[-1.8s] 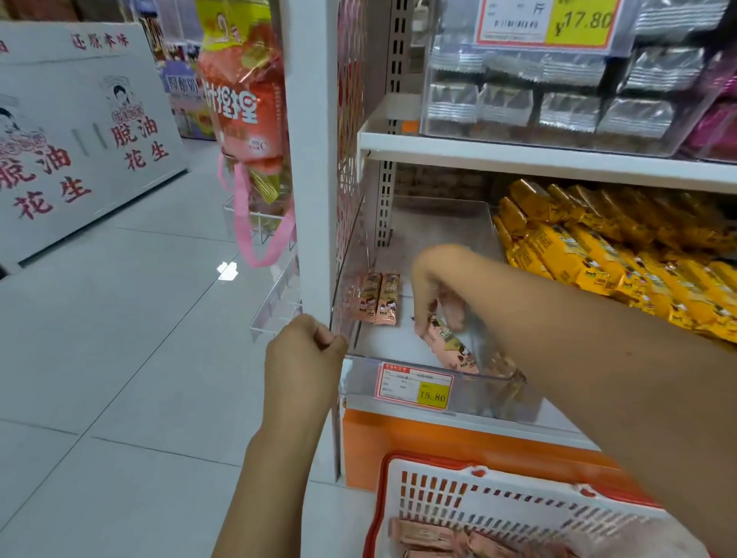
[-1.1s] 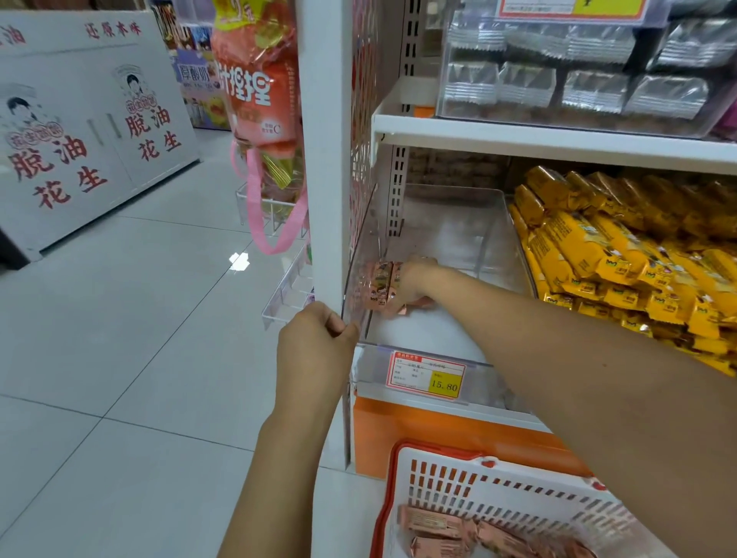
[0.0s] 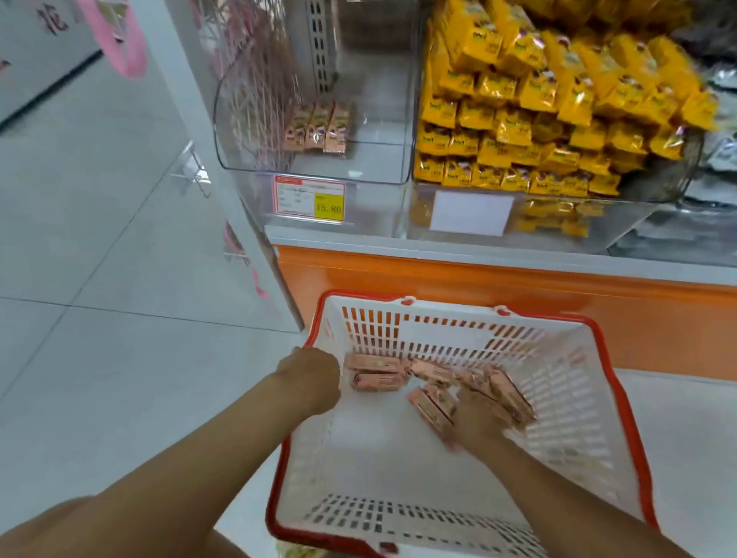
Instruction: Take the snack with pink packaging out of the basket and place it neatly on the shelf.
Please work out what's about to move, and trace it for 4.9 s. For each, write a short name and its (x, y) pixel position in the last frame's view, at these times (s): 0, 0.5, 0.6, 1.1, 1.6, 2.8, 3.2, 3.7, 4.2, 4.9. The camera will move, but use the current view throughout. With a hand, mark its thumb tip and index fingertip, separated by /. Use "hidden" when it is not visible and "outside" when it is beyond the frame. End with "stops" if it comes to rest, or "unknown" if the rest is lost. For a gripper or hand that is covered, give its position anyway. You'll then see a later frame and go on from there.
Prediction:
pair of pink snack packets: (435, 412) (422, 404) (414, 393) (387, 299) (355, 242) (357, 115) (360, 130) (368, 125) stops
pair of pink snack packets: (377, 372) (377, 372) (377, 372) (377, 372) (377, 372) (377, 372) (377, 372) (377, 372) (377, 372) (380, 391)
left hand: (332, 381)/(320, 368) (342, 361)/(330, 338) (365, 353)/(355, 336) (385, 302)/(404, 297) (369, 231)/(374, 240) (268, 134)/(283, 141) (268, 133)/(277, 122) (337, 273)/(318, 298) (325, 345)/(319, 345) (329, 344)/(323, 349)
right hand: (450, 422)/(467, 390) (415, 423)/(432, 420) (406, 412)/(411, 414) (401, 309)/(405, 297) (360, 257)/(388, 234) (351, 120)/(366, 83) (347, 109)/(356, 108) (346, 225)/(376, 248) (435, 389)/(423, 358) (386, 412)/(395, 380)

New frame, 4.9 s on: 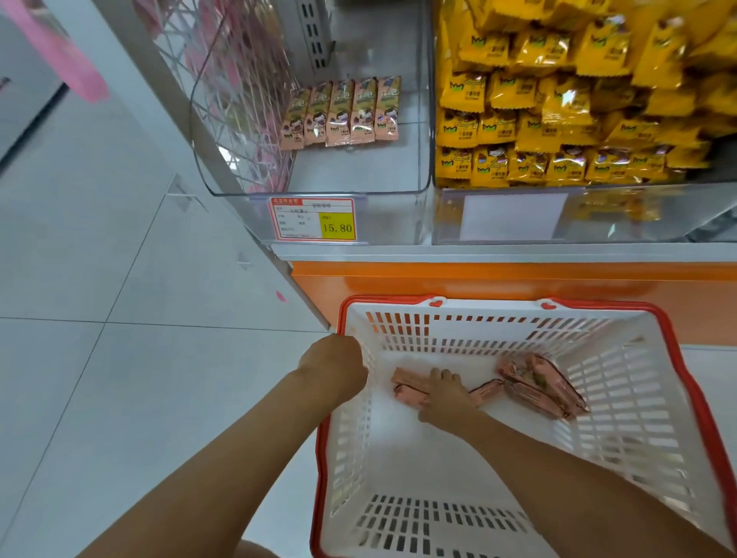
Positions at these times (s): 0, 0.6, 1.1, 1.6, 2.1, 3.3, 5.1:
pair of pink snack packets: (415, 389) (452, 327) (430, 261) (395, 237) (313, 175) (272, 93) (295, 171)
left hand: (356, 359)/(350, 364) (443, 352)/(453, 310) (387, 260)/(411, 272) (384, 263)/(395, 226) (325, 209)/(333, 175) (276, 154)/(247, 109) (355, 352)/(349, 350)
right hand: (423, 413)/(430, 377) (452, 338)/(435, 324) (459, 235)/(453, 206) (389, 189)/(420, 185) (288, 122)/(298, 74) (237, 64)/(275, 66) (528, 403)/(522, 378)

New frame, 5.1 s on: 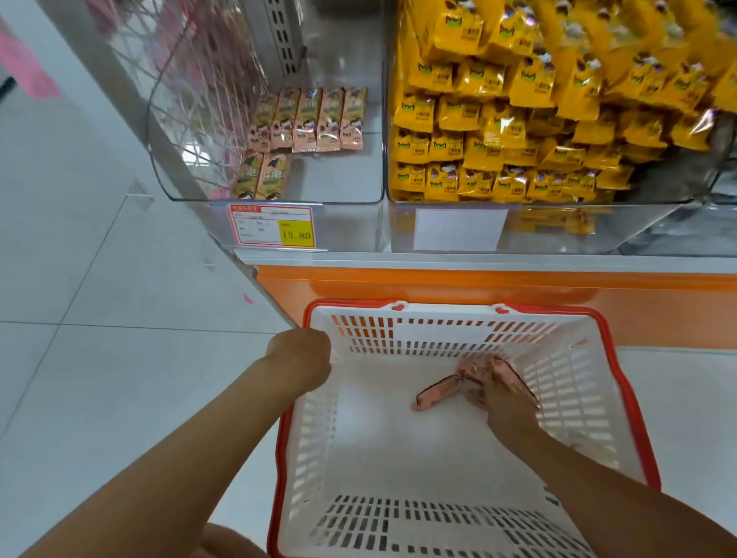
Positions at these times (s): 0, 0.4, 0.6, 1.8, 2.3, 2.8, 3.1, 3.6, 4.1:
pair of pink snack packets: (458, 394) (440, 402) (435, 403) (389, 336) (403, 292) (388, 268) (356, 228) (371, 280) (266, 157)
left hand: (319, 355)/(314, 352) (325, 348)/(314, 349) (323, 346)/(309, 352) (391, 349)/(400, 334) (364, 307)/(394, 285) (360, 285)/(390, 257) (323, 239)/(357, 223) (331, 271)/(382, 260) (246, 166)/(284, 143)
right hand: (488, 402)/(483, 378) (467, 452)/(451, 430) (443, 419)/(424, 397) (401, 333)/(397, 307) (445, 292)/(413, 268) (405, 257)/(376, 217) (388, 203)/(406, 172) (406, 270)/(364, 203) (214, 193)/(254, 96)

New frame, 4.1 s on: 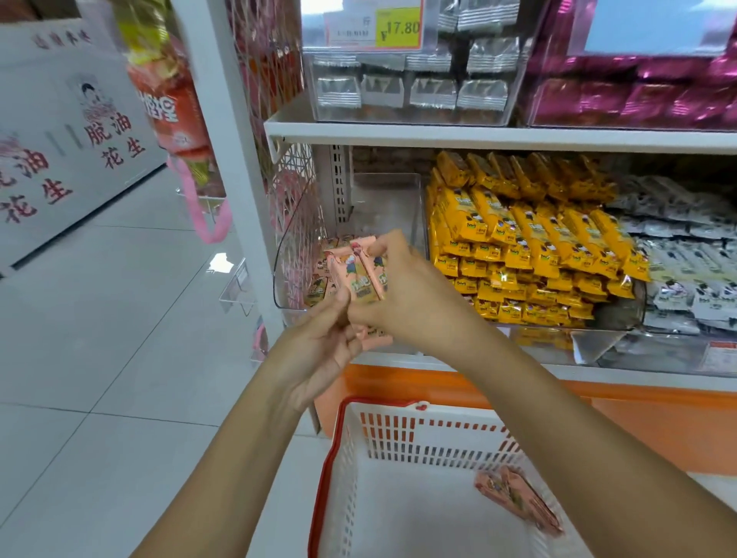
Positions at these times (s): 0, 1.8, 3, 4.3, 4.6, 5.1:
pink snack packet: (502, 492) (500, 486) (420, 402) (400, 305) stops
pink snack packet: (532, 499) (522, 484) (474, 412) (412, 221) (404, 227) (395, 234)
left hand: (353, 293)/(377, 281) (368, 454)/(359, 452) (423, 413)/(424, 409) (389, 295)/(383, 296) (372, 260)/(379, 262) (383, 269)/(396, 252)
right hand: (339, 308)/(366, 258) (512, 524)/(523, 481) (431, 449)/(455, 407) (398, 200)/(408, 205) (389, 203)/(392, 206) (386, 231)/(393, 221)

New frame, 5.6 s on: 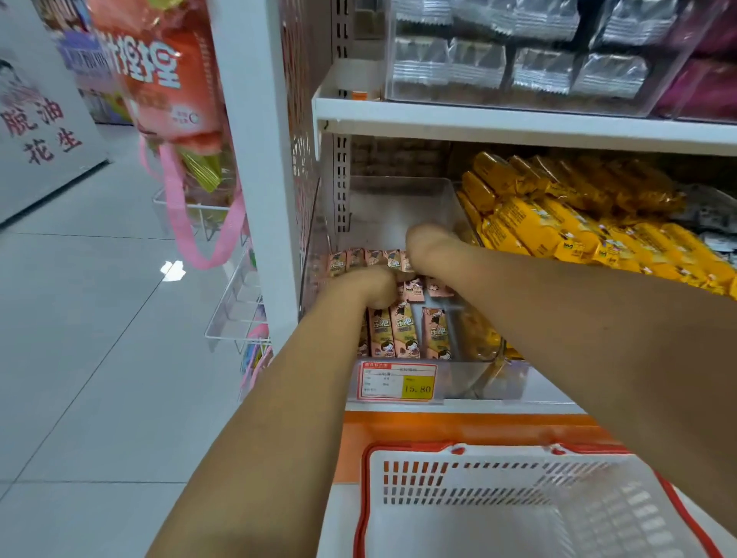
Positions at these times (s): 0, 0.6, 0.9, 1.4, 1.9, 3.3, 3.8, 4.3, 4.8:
pink snack packet: (436, 281) (436, 288) (440, 281) (447, 269) (447, 269) (447, 269) (447, 269) (447, 269) hidden
stack of yellow snack packets: (587, 236) (587, 236) (587, 236) (587, 236) (587, 236) (569, 263) (568, 265) (568, 266) (581, 269)
left hand: (383, 294)/(405, 273) (381, 293)/(411, 271) (398, 303)/(389, 290) (384, 325)/(361, 336) (370, 309)/(373, 327) (542, 171)/(501, 179) unknown
right hand: (422, 257)/(423, 252) (443, 286)/(431, 269) (431, 333)/(457, 320) (406, 340)/(425, 313) (425, 300)/(416, 299) (649, 194)/(637, 199) unknown

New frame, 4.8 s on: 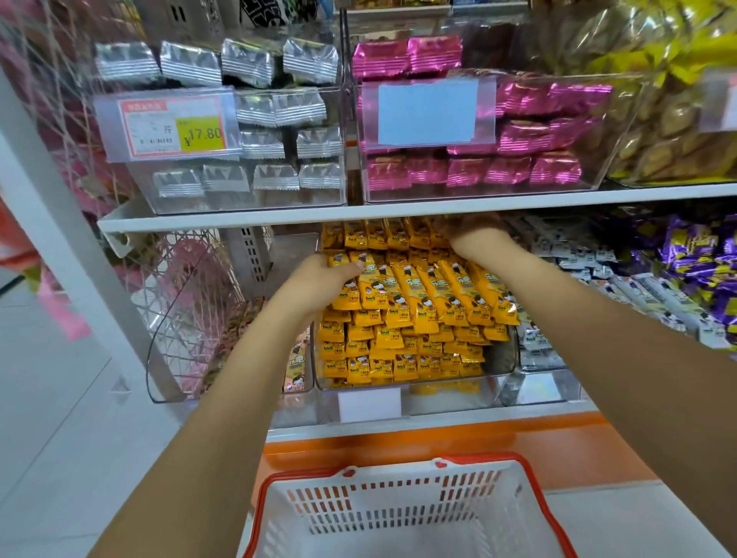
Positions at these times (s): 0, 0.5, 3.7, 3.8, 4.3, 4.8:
left hand: (362, 260)/(350, 265) (397, 355)/(394, 256) (388, 370)/(390, 385) (388, 371)/(390, 385) (389, 359)/(361, 402) (383, 365)/(366, 386)
right hand: (432, 213)/(449, 205) (444, 358)/(419, 269) (428, 376)/(438, 382) (429, 377)/(438, 381) (452, 378)/(464, 397) (447, 374)/(460, 398)

